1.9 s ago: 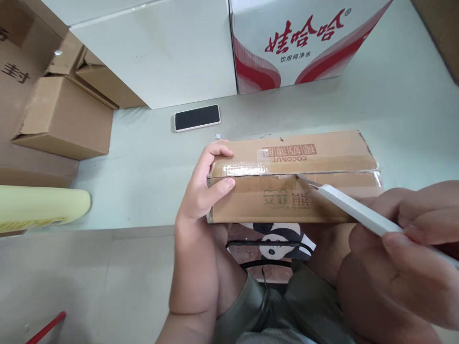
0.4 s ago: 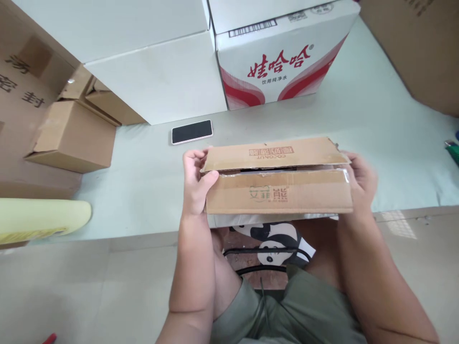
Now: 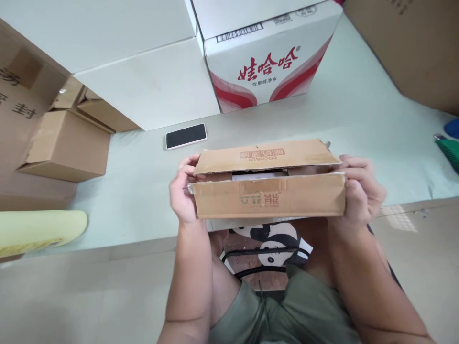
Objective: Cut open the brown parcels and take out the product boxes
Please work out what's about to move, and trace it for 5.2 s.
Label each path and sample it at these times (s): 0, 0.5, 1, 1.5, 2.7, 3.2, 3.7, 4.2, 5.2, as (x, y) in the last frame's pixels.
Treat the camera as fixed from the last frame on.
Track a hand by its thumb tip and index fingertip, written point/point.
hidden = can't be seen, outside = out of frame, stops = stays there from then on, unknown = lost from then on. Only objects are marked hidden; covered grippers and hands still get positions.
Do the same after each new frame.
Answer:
brown cardboard parcel with coconut print: (268, 182) (270, 188) (270, 192) (274, 195) (273, 195) (259, 184) (257, 174) (255, 174) (256, 192)
white Super Meal box with chocolate pictures: (258, 177) (258, 177) (258, 177) (258, 177) (258, 177) (258, 177) (257, 206) (259, 186) hidden
left hand: (181, 171)/(198, 179) (182, 186)/(226, 188) (224, 199)/(237, 196) (206, 210)/(226, 210) (180, 210)/(179, 206) (172, 199)/(172, 189) (258, 222)/(265, 188) (253, 210)/(257, 180) unknown

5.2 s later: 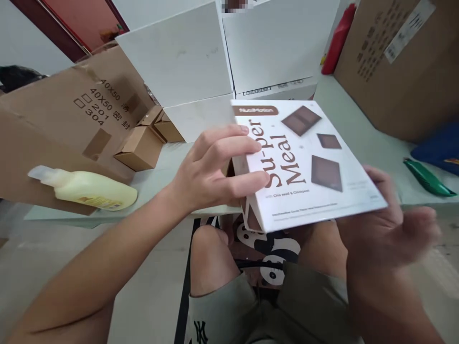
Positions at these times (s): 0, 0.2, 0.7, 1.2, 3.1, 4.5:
brown cardboard parcel with coconut print: (235, 182) (235, 182) (235, 182) (235, 182) (235, 182) (320, 109)
white Super Meal box with chocolate pictures: (298, 162) (292, 134) (258, 76) (251, 88) (320, 98) (320, 98)
left hand: (243, 155)/(223, 144) (264, 161)/(248, 144) (238, 81)/(243, 98) (239, 85)/(242, 101) (219, 188)/(220, 166) (264, 172)/(265, 179)
right hand: (410, 209)/(344, 168) (340, 172)/(339, 140) (277, 80)/(276, 71) (262, 84)/(259, 88) (305, 145)/(307, 138) (336, 139)/(402, 120)

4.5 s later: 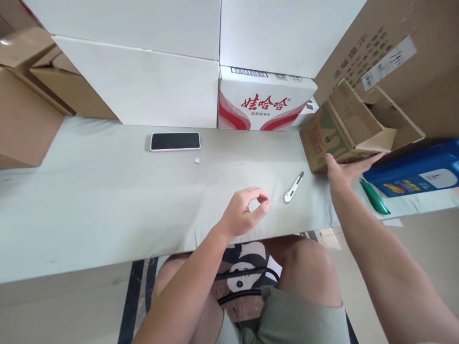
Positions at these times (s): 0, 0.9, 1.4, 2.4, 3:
brown cardboard parcel with coconut print: (348, 129) (327, 93) (307, 117) stops
plain brown cardboard parcel: (25, 119) (25, 119) (25, 119) outside (73, 211)
left hand: (271, 203)/(270, 210) (279, 200)/(268, 205) (265, 198)/(254, 206) (183, 210)/(187, 212) (43, 199)/(35, 187)
right hand: (325, 158)/(381, 152) (293, 133)/(303, 125) (277, 148)/(275, 140) outside (188, 182)/(181, 170)

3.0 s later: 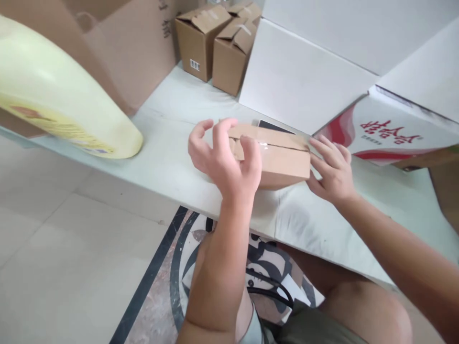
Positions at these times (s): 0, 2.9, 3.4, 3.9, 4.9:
plain brown cardboard parcel: (271, 159) (387, 229) (381, 228) stops
left hand: (242, 139)/(240, 128) (379, 191)/(365, 192) (370, 191)/(358, 191) (368, 191)/(359, 191) (366, 190)/(357, 190)

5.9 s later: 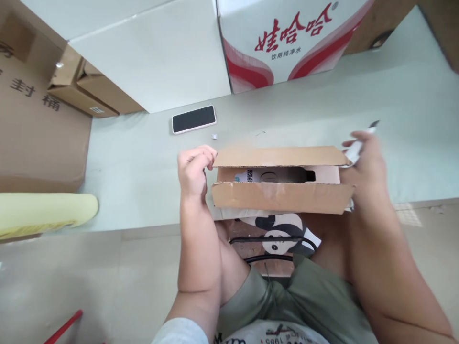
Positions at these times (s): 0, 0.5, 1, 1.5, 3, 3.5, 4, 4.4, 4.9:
white utility knife: (357, 148) (332, 141) stops
plain brown cardboard parcel: (281, 181) (287, 183) (284, 178) (280, 174) (277, 176) (265, 156) (256, 167) (274, 135) (284, 121)
teal and white product box: (267, 176) (267, 176) (267, 176) (267, 176) (290, 176) (285, 165) (277, 149) hidden hidden
left hand: (209, 159)/(208, 172) (240, 165)/(238, 161) (243, 167)/(246, 171) (221, 157)/(210, 159) (295, 191)/(305, 183) (294, 204)/(286, 172) (404, 137)/(297, 115) unknown
right hand: (340, 154)/(351, 132) (347, 165)/(337, 174) (325, 184)/(298, 185) (370, 193)/(332, 182) (331, 185)/(312, 181) (342, 236)/(334, 131) (332, 251)/(318, 138) (317, 218)/(364, 122) (313, 206)/(360, 121)

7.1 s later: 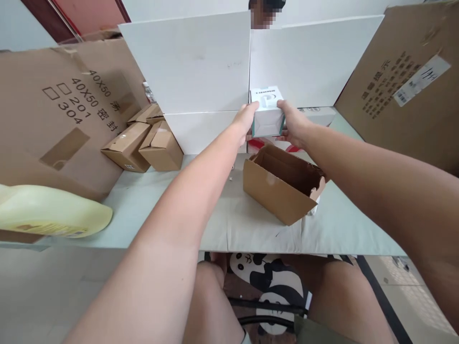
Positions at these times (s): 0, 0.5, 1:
teal and white product box: (266, 112) (326, 117) (353, 158)
left hand: (261, 96)/(259, 104) (255, 126)/(261, 124) (252, 178)/(249, 162)
right hand: (275, 97)/(271, 111) (344, 125)/(334, 123) (354, 160)/(359, 164)

